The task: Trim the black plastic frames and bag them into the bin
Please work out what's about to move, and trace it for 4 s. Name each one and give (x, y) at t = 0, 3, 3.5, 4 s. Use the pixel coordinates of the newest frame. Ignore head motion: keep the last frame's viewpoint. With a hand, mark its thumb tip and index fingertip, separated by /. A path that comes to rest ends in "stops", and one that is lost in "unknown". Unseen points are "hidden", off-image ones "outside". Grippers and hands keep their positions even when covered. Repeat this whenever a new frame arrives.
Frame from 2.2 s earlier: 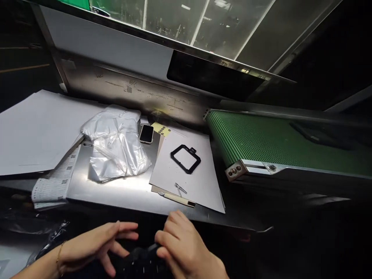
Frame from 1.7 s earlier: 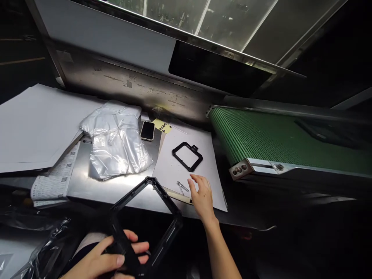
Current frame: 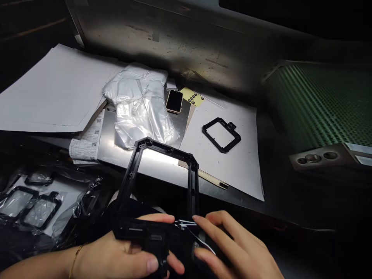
black plastic frame: (160, 198) (162, 207) stops
metal nail clipper: (191, 230) hidden hidden (205, 211)
left hand: (156, 262)/(173, 219) outside/(180, 243) outside/(179, 241) outside/(171, 238)

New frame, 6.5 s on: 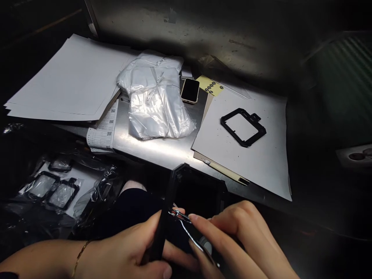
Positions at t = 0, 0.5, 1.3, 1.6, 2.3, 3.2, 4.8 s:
black plastic frame: (189, 221) (191, 220) (193, 193) (207, 218) (201, 214) (194, 210) (170, 199)
metal nail clipper: hidden hidden (223, 192) (241, 220) (204, 214) hidden hidden
left hand: (174, 273)/(196, 236) (178, 275)/(203, 228) (195, 261)/(195, 225) (172, 162)/(201, 195) (186, 222)/(202, 210) (186, 226)/(199, 210) (154, 159)/(162, 172)

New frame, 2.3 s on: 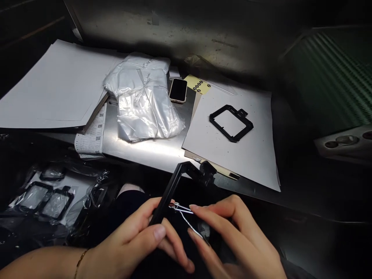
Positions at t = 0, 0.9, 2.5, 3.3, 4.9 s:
black plastic frame: (181, 213) (175, 210) (156, 200) (151, 223) hidden
metal nail clipper: (184, 212) hidden hidden (221, 157) (221, 157)
cream-handled craft knife: (222, 170) (222, 170) (222, 170) (210, 184) (234, 231)
left hand: (166, 222)/(183, 209) (165, 227)/(179, 210) (140, 162)/(147, 174) (182, 167)/(170, 189) unknown

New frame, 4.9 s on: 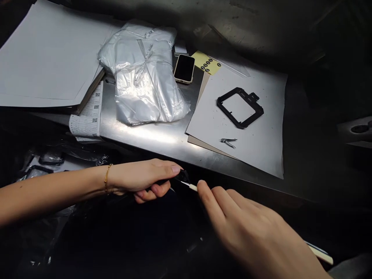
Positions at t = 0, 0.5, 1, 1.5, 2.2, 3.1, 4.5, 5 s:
black plastic frame: hidden (159, 218) (158, 219) (159, 218) (162, 218) (152, 217) hidden (130, 179)
cream-handled craft knife: (250, 217) (250, 219) (241, 213) (244, 213) (244, 174) (230, 144) stops
right hand: (232, 205)/(199, 182) (245, 111)/(227, 123) (223, 202)/(196, 184) (226, 200)/(198, 184) (227, 174)/(218, 167) (169, 170)/(165, 171) (150, 104)/(151, 96) (168, 103)/(168, 106)

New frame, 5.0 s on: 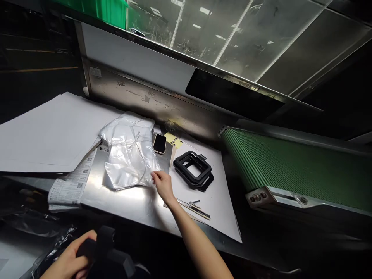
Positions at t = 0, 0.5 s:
black plastic frame: (108, 260) (153, 262)
clear plastic bag: (131, 161) (151, 243)
left hand: (103, 252)/(96, 255) (144, 243)/(143, 247)
right hand: (149, 174)/(149, 175) (147, 252)/(154, 259)

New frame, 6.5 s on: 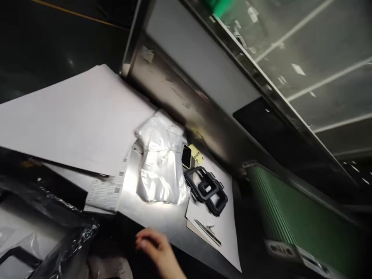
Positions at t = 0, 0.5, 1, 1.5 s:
black plastic frame: (201, 183) (207, 187) (225, 209) outside
right hand: (139, 241)/(138, 238) (211, 194)/(211, 194) (231, 209)/(224, 206) outside

